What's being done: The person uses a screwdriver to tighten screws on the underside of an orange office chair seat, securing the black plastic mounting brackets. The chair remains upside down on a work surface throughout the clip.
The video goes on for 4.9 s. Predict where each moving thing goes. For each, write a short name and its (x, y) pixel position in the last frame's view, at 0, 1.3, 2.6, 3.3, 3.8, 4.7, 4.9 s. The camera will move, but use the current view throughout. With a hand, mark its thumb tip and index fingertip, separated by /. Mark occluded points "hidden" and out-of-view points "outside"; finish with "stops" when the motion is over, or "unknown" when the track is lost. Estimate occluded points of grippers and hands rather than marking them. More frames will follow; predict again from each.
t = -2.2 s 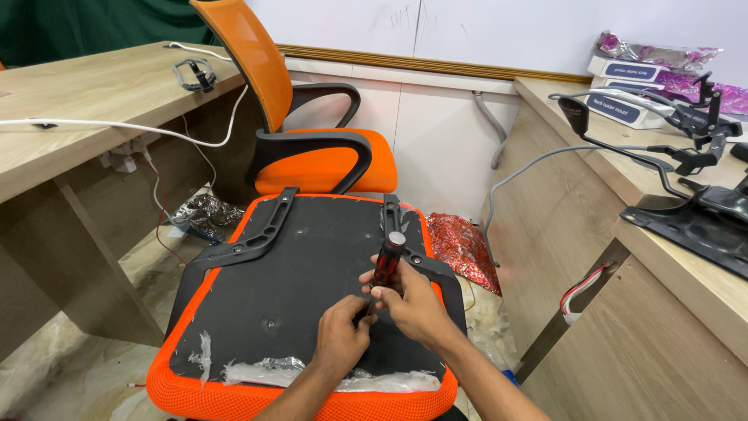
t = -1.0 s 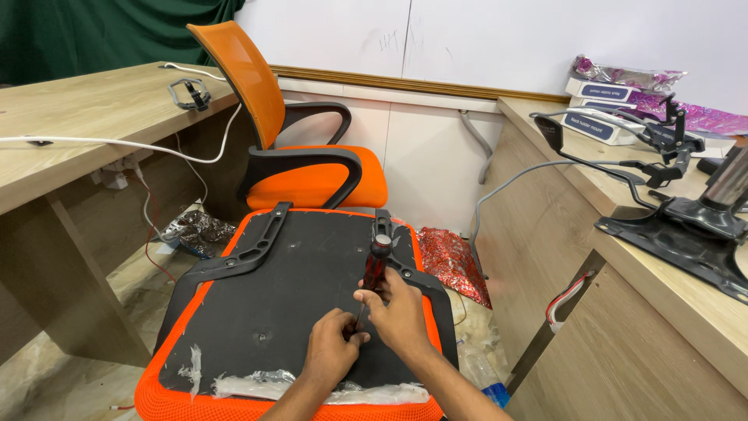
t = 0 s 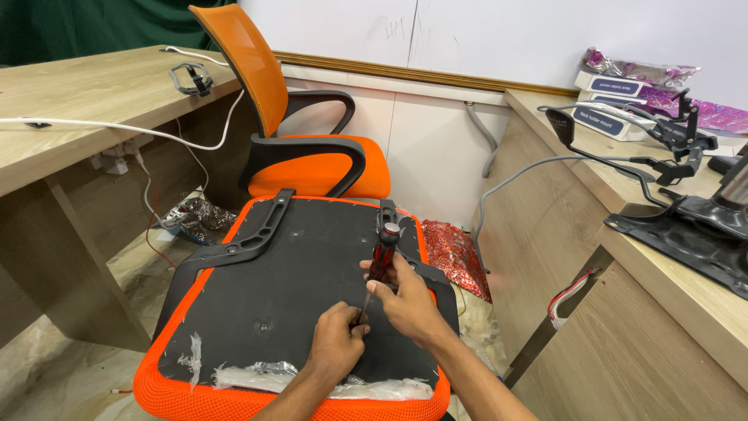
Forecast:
left hand: (364, 326)/(364, 324) (366, 316)/(366, 308) (368, 317)/(367, 317) (367, 315)/(366, 316) (367, 316)/(363, 317) (363, 318)/(362, 321) (367, 316)/(364, 315)
right hand: (371, 285)/(372, 259) (374, 290)/(373, 254) (367, 291)/(371, 273) (370, 290)/(374, 273) (364, 296)/(368, 277) (367, 295)/(360, 268) (360, 292)/(366, 273)

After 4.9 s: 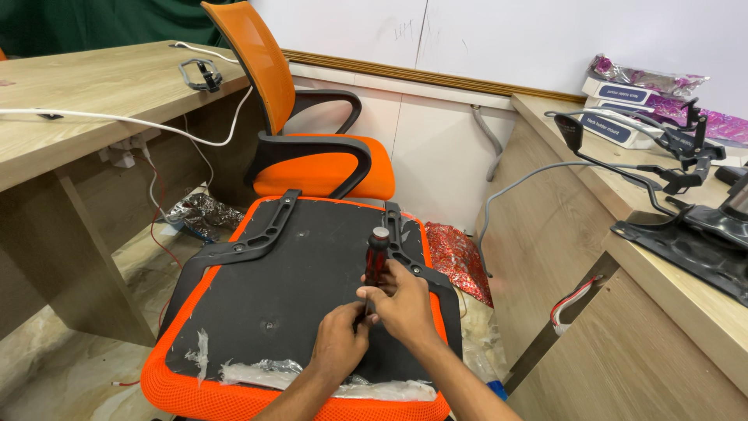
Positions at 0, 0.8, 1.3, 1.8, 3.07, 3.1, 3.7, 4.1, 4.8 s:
left hand: (371, 316)/(368, 315) (360, 309)/(370, 299) (375, 301)/(377, 297) (366, 308)/(377, 303) (377, 295)/(369, 283) (375, 296)/(366, 281) (375, 281)/(378, 279) (383, 287)/(387, 276) (385, 288)/(381, 276)
right hand: (365, 291)/(371, 273) (349, 281)/(373, 261) (354, 268)/(378, 254) (371, 269)/(380, 245) (367, 271)/(381, 251) (365, 271)/(382, 252) (366, 267)/(390, 249) (372, 268)/(384, 248) (372, 264)/(391, 243)

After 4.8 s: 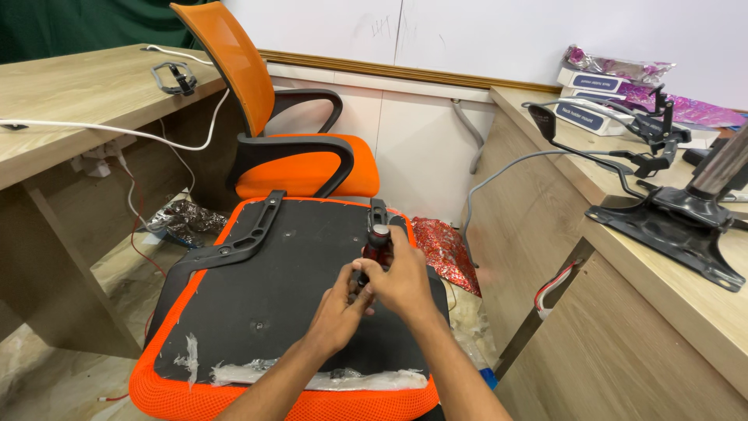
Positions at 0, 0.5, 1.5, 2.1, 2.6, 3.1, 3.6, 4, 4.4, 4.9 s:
left hand: (372, 283)/(368, 271) (377, 281)/(373, 275) (370, 282)/(376, 270) (381, 285)/(380, 279) (383, 284)/(379, 291) (377, 283)/(380, 291) (373, 286)/(378, 282) (368, 278)/(372, 276) (368, 283)/(365, 283) (369, 284)/(371, 286)
right hand: (358, 260)/(376, 238) (367, 257)/(372, 228) (364, 262)/(376, 242) (370, 273)/(375, 253) (371, 269)/(376, 247) (364, 272)/(370, 248) (362, 268)/(366, 251) (358, 274)/(371, 253) (350, 272)/(375, 262) (366, 267)/(372, 252)

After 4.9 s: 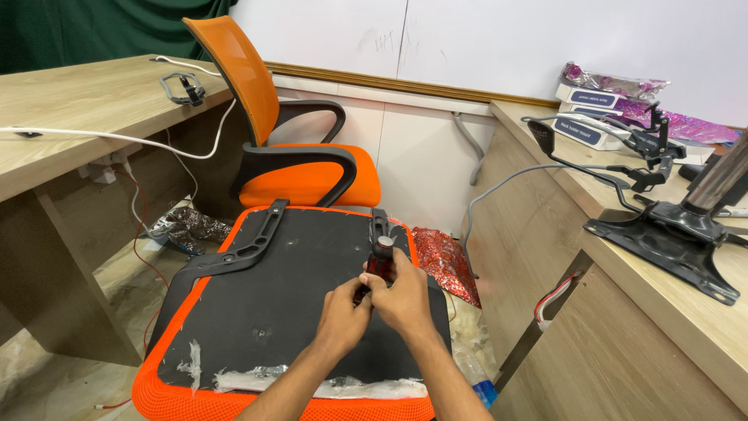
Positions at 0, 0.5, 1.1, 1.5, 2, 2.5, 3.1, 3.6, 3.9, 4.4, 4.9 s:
left hand: (370, 293)/(372, 295) (367, 290)/(365, 294) (366, 292)/(369, 293) (371, 293)/(367, 278) (370, 288)/(374, 287) (370, 288)/(371, 284) (370, 291)/(372, 288) (374, 289)/(379, 288) (373, 290)/(377, 290) stops

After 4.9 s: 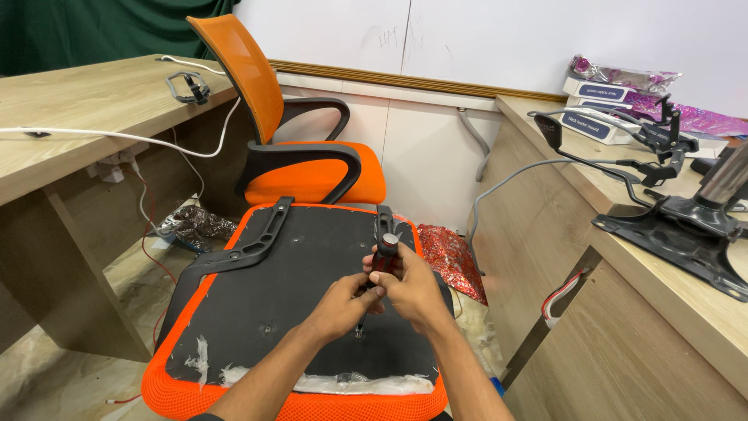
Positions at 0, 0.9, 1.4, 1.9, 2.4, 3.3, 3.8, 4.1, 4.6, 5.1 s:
left hand: (384, 286)/(382, 291) (384, 288)/(388, 289) (379, 291)/(378, 297) (385, 301)/(383, 305) (366, 325)/(363, 323) (368, 330)/(364, 327) stops
right hand: (373, 273)/(374, 249) (367, 271)/(382, 253) (358, 277)/(374, 251) (369, 270)/(397, 256) (362, 272)/(385, 258) (374, 276)/(379, 248) (363, 277)/(375, 253) (357, 279)/(377, 272) (357, 281)/(368, 264) (349, 277)/(375, 267)

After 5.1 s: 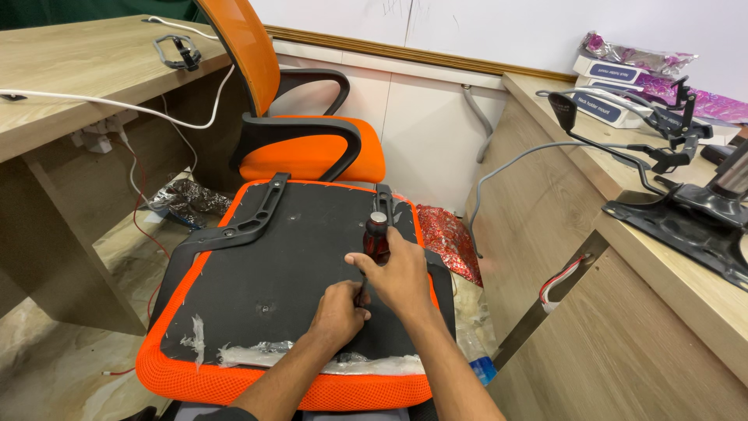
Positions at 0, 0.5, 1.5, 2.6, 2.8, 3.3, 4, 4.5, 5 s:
red and black handled screwdriver: (373, 247) (369, 247) (382, 246) (382, 254) (382, 253) (373, 254) (386, 256) (382, 250) (385, 248)
right hand: (350, 260)/(377, 250) (354, 264)/(372, 240) (363, 255)/(381, 239) (364, 261)/(376, 235) (361, 267)/(389, 255) (357, 267)/(379, 253) (368, 258)/(377, 234) (368, 258)/(381, 237) (366, 255)/(390, 240)

